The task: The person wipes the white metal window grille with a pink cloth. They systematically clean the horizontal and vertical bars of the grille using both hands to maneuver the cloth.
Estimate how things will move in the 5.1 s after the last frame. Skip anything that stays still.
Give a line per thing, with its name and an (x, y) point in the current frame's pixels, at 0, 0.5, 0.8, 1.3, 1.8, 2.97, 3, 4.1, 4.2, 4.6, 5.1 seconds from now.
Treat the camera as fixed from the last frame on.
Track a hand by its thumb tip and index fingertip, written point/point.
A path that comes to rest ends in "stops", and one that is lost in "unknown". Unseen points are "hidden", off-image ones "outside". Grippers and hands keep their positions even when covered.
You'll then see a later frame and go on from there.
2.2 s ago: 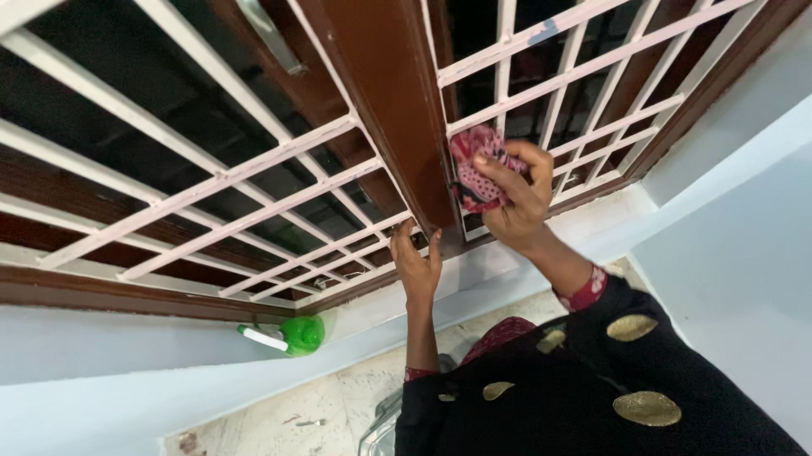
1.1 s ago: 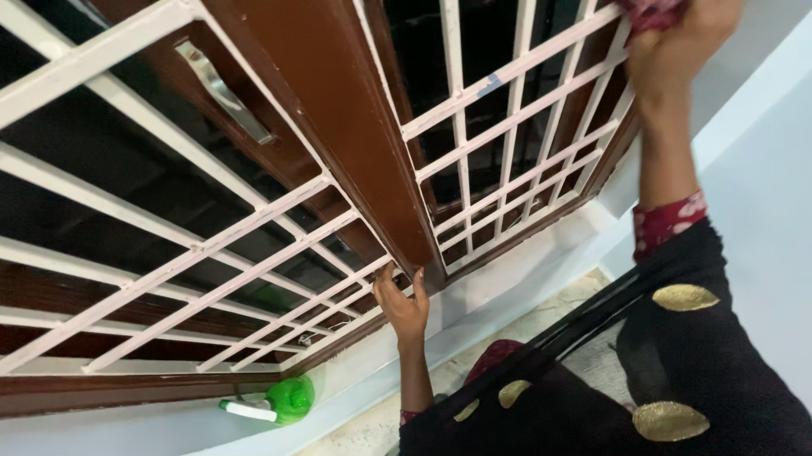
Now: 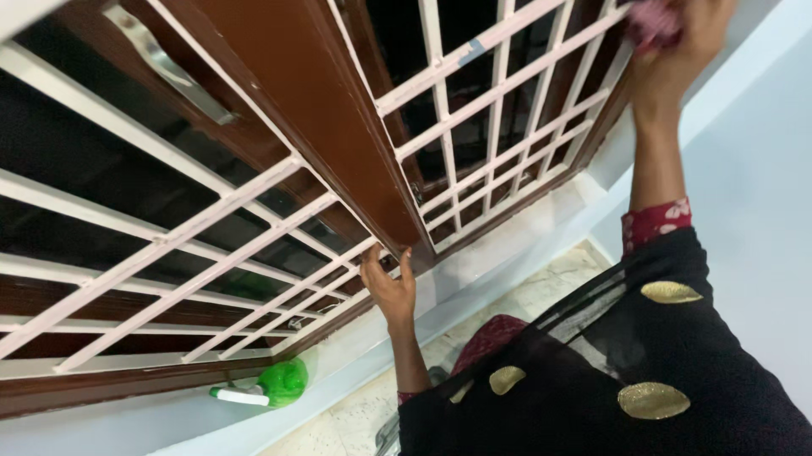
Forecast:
pink patterned cloth: (652, 23) (652, 40) (652, 49) (652, 63) (606, 138) (463, 246) (460, 247) (392, 191) (387, 161) (283, 142) (348, 164)
left hand: (408, 253)/(376, 246) (402, 256)/(370, 249) (403, 257)/(370, 250) (401, 257)/(368, 251) (402, 259)/(368, 252) (396, 263)/(363, 258) (396, 263)/(362, 258) (388, 266)/(363, 247) stops

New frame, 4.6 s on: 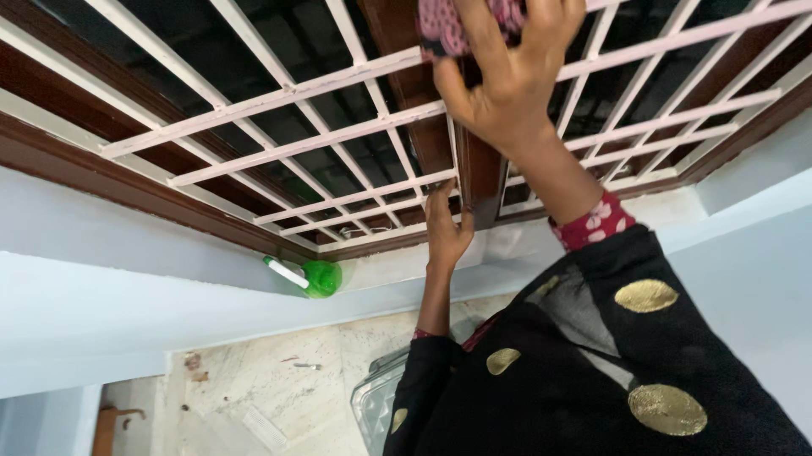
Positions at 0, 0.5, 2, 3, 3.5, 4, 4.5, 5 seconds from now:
pink patterned cloth: (459, 22) (507, 72) (480, 211) outside outside (773, 13) (806, 30) (537, 102)
left hand: (465, 207)/(451, 178) (468, 210)/(455, 176) (449, 219)/(439, 184) (452, 211)/(449, 183) stops
right hand: (447, 45)/outside (457, 88)/(456, 67) (477, 229)/(466, 224) (684, 7)/outside unknown

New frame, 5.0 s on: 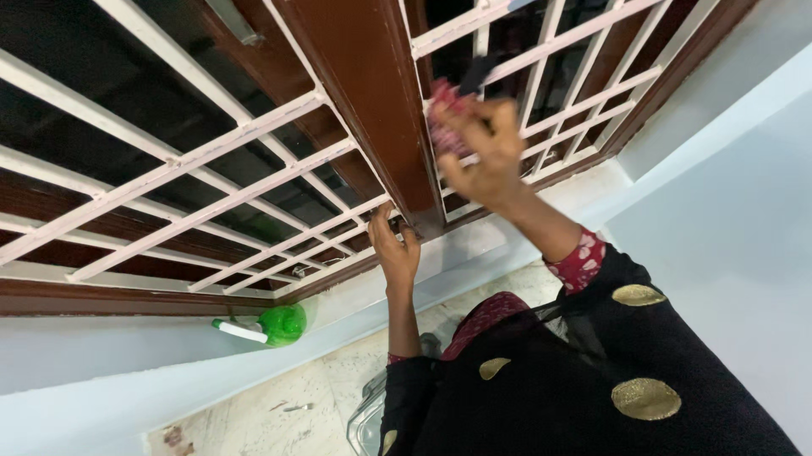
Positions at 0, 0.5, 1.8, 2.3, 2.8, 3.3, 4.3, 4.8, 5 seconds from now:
pink patterned cloth: (452, 111) (514, 149) (449, 208) (434, 230) (430, 238) (428, 240) (431, 286) (479, 124) (330, 76)
left hand: (402, 227)/(388, 203) (401, 227)/(389, 205) (402, 226)/(385, 203) (421, 231)/(396, 210) (414, 237)/(407, 230) (408, 241)/(403, 233) (395, 225)/(400, 235) (387, 219)/(397, 227) (391, 218)/(395, 224)
right hand: (449, 149)/(443, 113) (509, 158)/(507, 156) (449, 219)/(448, 207) (456, 220)/(431, 215) (447, 227)/(440, 222) (448, 228)/(435, 223) (445, 277)/(440, 277) (450, 176)/(476, 131) (322, 90)/(315, 37)

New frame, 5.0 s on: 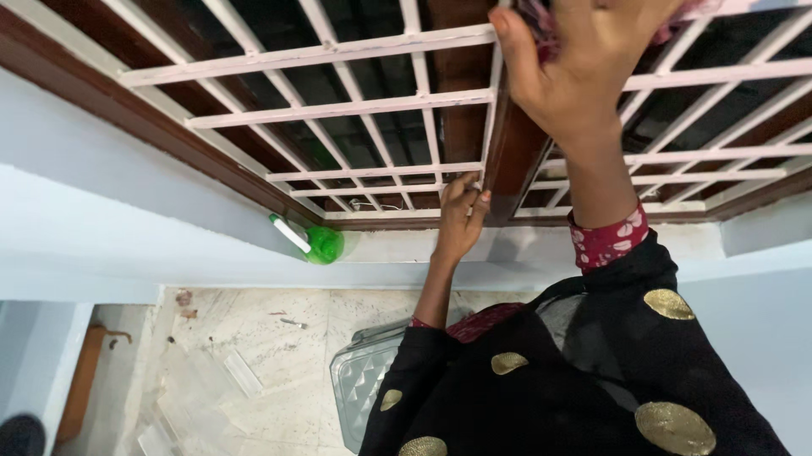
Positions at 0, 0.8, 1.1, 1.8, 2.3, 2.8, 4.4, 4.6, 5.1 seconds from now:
pink patterned cloth: (546, 20) (523, 224) (528, 186) outside outside (764, 101) hidden outside (694, 201)
left hand: (488, 195)/(486, 203) (467, 206)/(462, 190) (467, 201)/(459, 186) (472, 200)/(467, 187) stops
right hand: (526, 33)/outside (471, 225)/(466, 212) (500, 197)/(493, 186) outside outside (744, 101)/(754, 101) unknown

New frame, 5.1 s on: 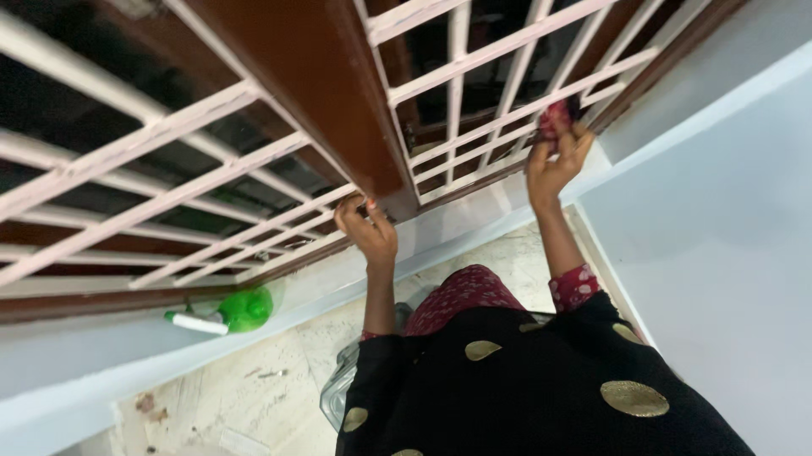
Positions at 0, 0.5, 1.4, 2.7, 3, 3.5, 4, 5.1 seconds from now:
pink patterned cloth: (556, 120) (400, 217) (445, 192) (515, 145) (477, 207) (425, 216) (423, 197) (420, 196)
left hand: (372, 203)/(361, 197) (371, 202)/(359, 197) (376, 202)/(364, 193) (383, 205)/(384, 201) (375, 208)/(377, 205) stops
right hand: (549, 142)/(555, 120) (418, 224)/(408, 217) (450, 191)/(458, 186) (520, 152)/(530, 143) (486, 187)/(482, 184) (420, 180)/(416, 181) (403, 141)/(394, 142) (410, 136)/(399, 135)

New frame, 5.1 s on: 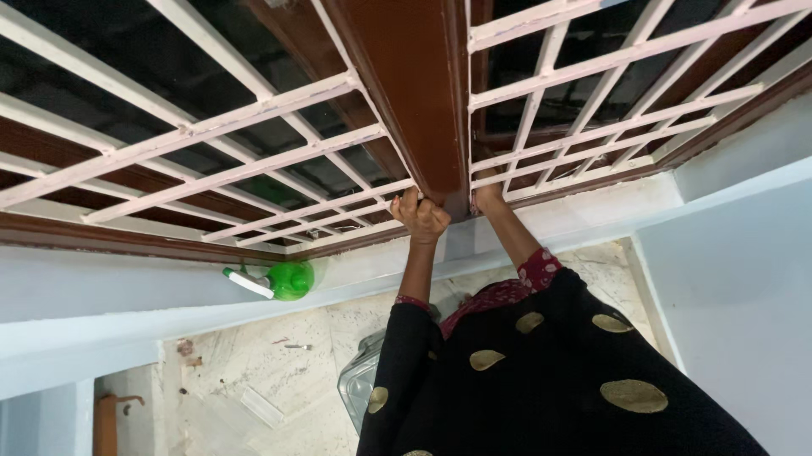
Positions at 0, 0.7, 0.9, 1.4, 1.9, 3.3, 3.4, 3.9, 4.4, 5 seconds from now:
pink patterned cloth: (475, 203) (472, 201) (476, 204) (533, 183) (620, 138) (467, 196) (464, 206) (462, 209) (459, 212) (502, 170)
left hand: (429, 201)/(430, 199) (429, 200)/(427, 198) (430, 201)/(428, 198) (432, 200)/(432, 197) (434, 200)/(436, 196) (435, 198)/(436, 185) (448, 198)/(443, 183) (448, 188)/(438, 191) (446, 183)/(436, 184) (443, 181)/(438, 184)
right hand: (478, 142)/(467, 140) (482, 166)/(470, 174) (480, 180)/(470, 184) (519, 198)/(531, 185) (615, 148)/(614, 146) (473, 198)/(476, 187) (476, 204)/(474, 189) (482, 198)/(478, 199) (468, 212)/(467, 199) (508, 170)/(513, 158)

